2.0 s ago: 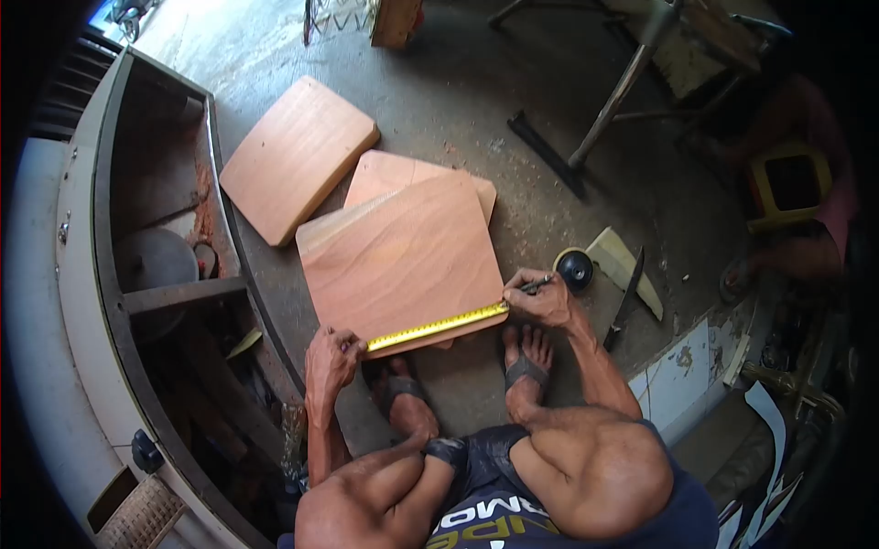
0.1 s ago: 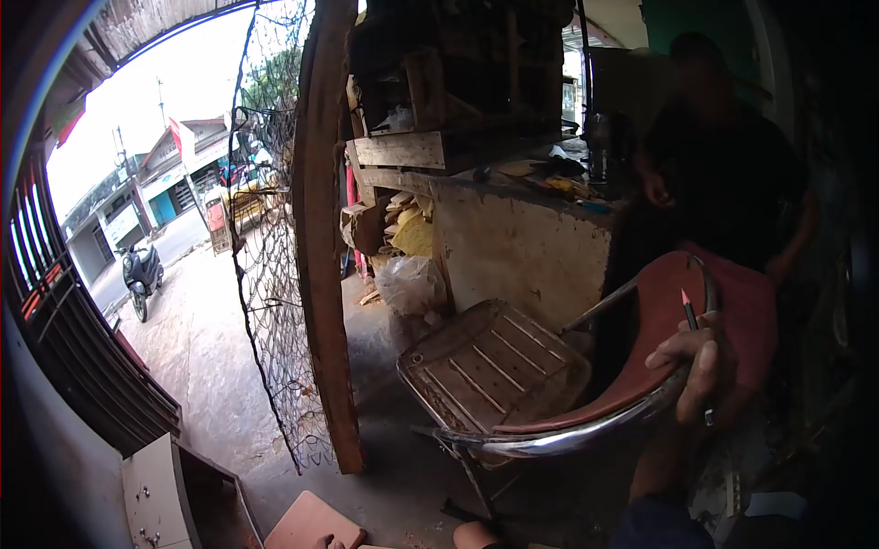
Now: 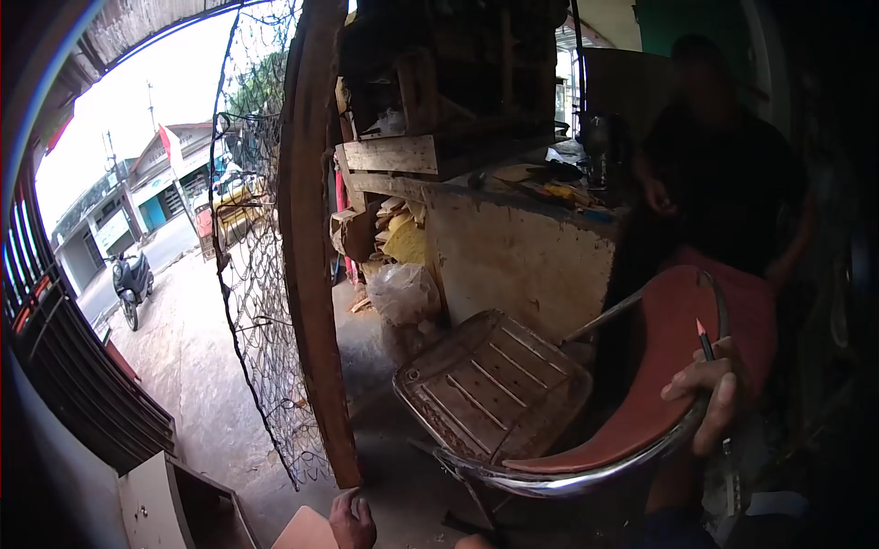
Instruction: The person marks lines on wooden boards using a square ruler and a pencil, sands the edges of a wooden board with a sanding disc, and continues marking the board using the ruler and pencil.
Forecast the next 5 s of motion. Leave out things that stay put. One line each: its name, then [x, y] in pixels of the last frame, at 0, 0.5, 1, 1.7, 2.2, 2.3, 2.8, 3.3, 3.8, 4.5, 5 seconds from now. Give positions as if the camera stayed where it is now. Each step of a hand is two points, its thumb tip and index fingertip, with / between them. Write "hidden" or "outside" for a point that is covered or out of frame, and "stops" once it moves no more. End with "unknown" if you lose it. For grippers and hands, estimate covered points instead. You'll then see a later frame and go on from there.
pencil: [707, 346] [709, 334] hidden hidden hidden hidden outside outside outside outside outside
metal chair with red backrest: [549, 405] [558, 410] [544, 432] [543, 429] [546, 390] [511, 496] stops
left hand: [368, 503]/[356, 490] [463, 392]/[446, 372] [453, 393]/[444, 375] [455, 399]/[447, 377] [415, 397]/[423, 392] [362, 441]/[375, 436] outside outside outside outside outside
right hand: [728, 382]/[691, 375] [673, 347]/[691, 357] [553, 167]/[549, 165] [527, 154]/[531, 152] [501, 28]/[515, 18] [449, 23]/outside outside outside outside outside outside

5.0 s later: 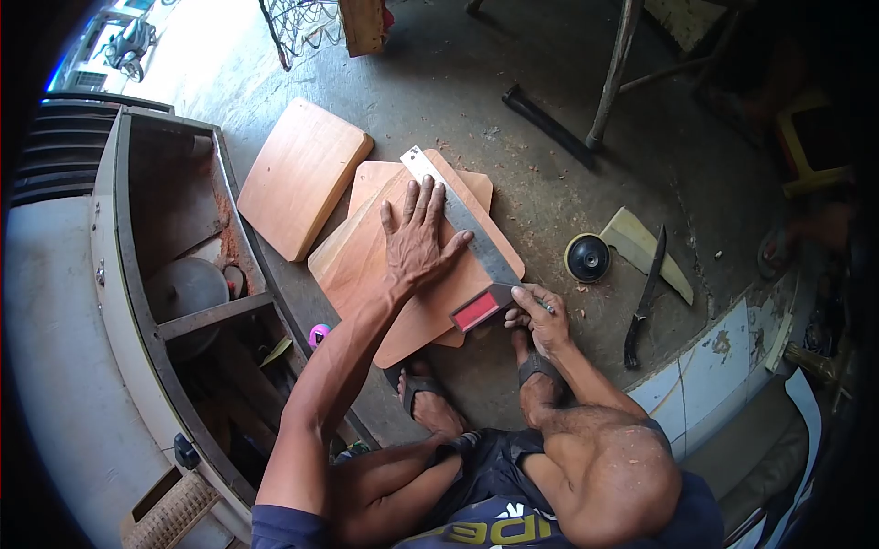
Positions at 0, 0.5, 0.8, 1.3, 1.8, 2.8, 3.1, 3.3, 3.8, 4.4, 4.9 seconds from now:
pencil: [541, 302] [542, 304] [543, 303] [541, 303] [542, 302] [546, 300] [546, 298] [539, 290] [460, 146] [451, 172] [491, 217]
right hand: [518, 289]/[510, 290] [516, 291]/[508, 294] [518, 290]/[510, 294] [517, 290]/[509, 295] [516, 291]/[509, 295] [534, 289]/[535, 284] [534, 290]/[534, 285] [526, 281]/[529, 276] [449, 161]/[455, 163] [441, 172]/[442, 167] [486, 223]/[496, 221]

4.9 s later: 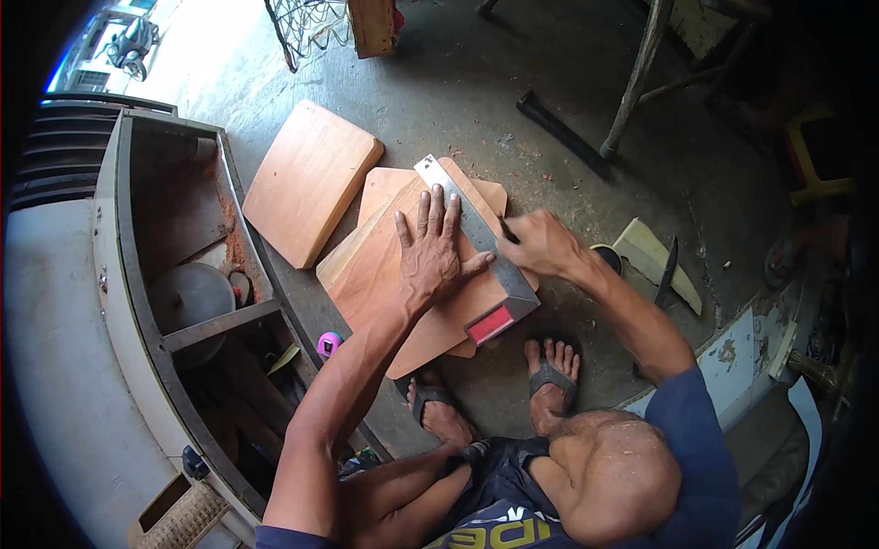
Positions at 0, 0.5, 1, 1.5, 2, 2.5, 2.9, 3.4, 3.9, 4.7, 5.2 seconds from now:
pencil: [507, 229] [527, 246] [532, 312] [543, 321] [554, 330] [565, 340] [570, 319] [565, 318] [566, 316] [568, 312] [588, 284]
metal square ruler with red handle: [483, 243] [480, 243] [478, 243] [451, 268] [605, 210] [511, 258] [507, 249] stops
wooden board with pale edge stripe: [427, 265] [427, 265] [428, 267] [427, 269] [447, 270] stops
right hand: [502, 235]/[511, 233] [510, 247]/[509, 236] [517, 304]/[517, 314] [502, 322]/[489, 323] [612, 280]/[594, 284] [548, 333]/[537, 339] [550, 313]/[540, 319] [547, 312]/[537, 321] [547, 310]/[535, 317] [549, 309]/[539, 314] [596, 252]/[579, 258]

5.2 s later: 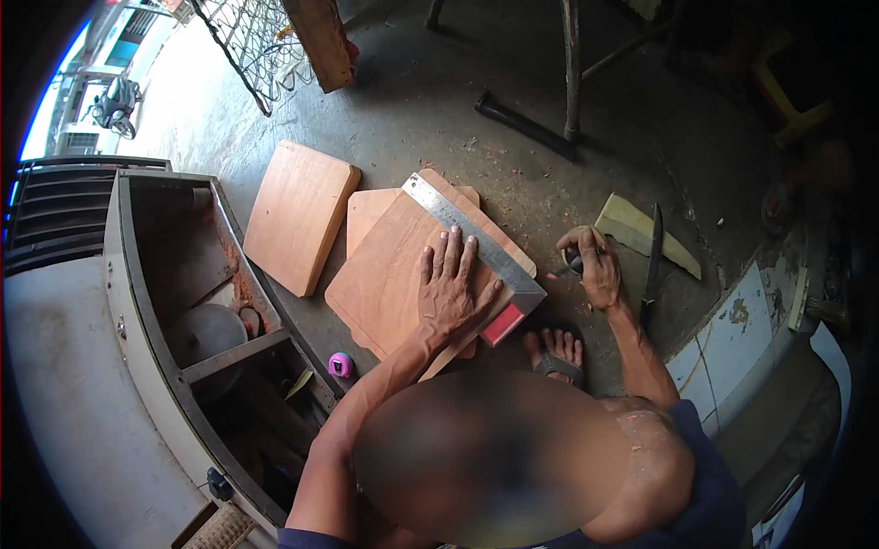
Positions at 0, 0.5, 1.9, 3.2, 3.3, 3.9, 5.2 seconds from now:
pencil: [567, 266] [551, 286] [557, 281] [517, 250] [543, 276] [436, 175] hidden
metal square ruler with red handle: [482, 243] [483, 244] hidden [473, 237] [474, 237] [479, 238] [502, 190]
right hand: [567, 233]/[556, 242] [529, 280]/[536, 272] [535, 272]/[540, 270] [502, 247]/[500, 239] [533, 275]/[529, 266] [427, 181]/[422, 169] [548, 249]/[543, 255]

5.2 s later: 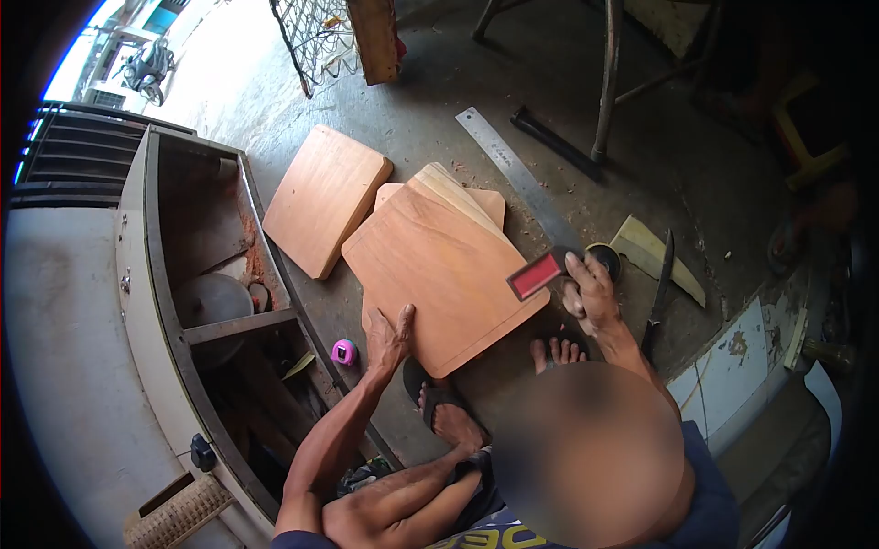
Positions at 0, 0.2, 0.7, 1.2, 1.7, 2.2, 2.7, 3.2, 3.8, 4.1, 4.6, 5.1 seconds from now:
metal square ruler with red handle: [532, 196] [504, 235] [481, 250] [477, 242] [479, 236] [483, 238] [481, 235] [477, 234] [470, 252] stops
wooden board with pale edge stripe: [445, 272] [439, 269] [442, 267] [442, 265] [442, 265] [442, 265] [442, 265] [443, 261] [430, 260] stops
left hand: [407, 304]/[379, 303] [411, 309]/[384, 309] [425, 277]/[400, 273] [472, 242]/[437, 204] unknown
right hand: [568, 256]/[562, 262] [550, 301]/[549, 302] [526, 300]/[520, 303] [527, 284]/[525, 307] [523, 282]/[516, 303] [520, 284]/[519, 308] [514, 287]/[517, 301] [535, 280]/[536, 260] [500, 327]/[496, 296] [502, 328]/[497, 303] stops

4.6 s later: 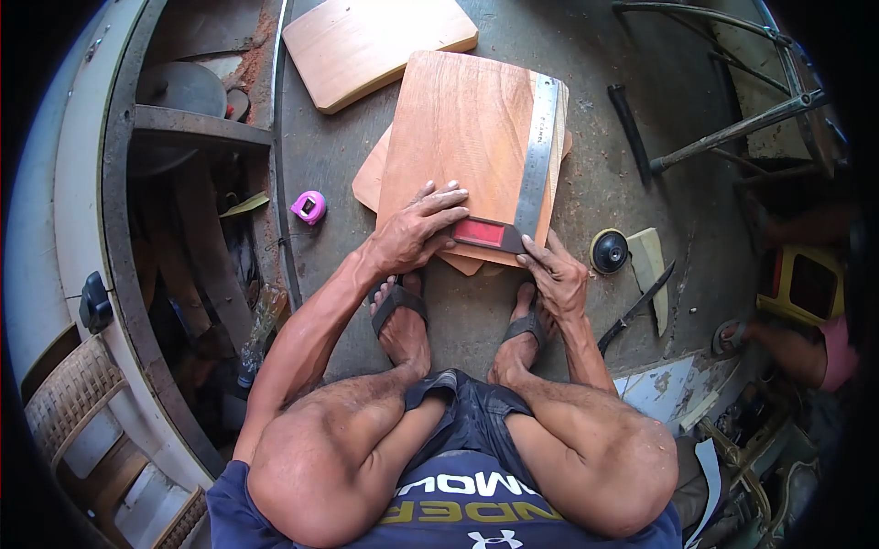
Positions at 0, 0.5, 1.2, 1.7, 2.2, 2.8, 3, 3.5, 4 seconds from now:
right hand: [523, 260]/[528, 237] [522, 262]/[531, 234] [523, 260]/[538, 227] [527, 263]/[548, 225] [529, 262]/[544, 231] [533, 264]/[554, 228] [545, 261]/[569, 227] [596, 239]/[593, 230] [621, 224]/[603, 223]

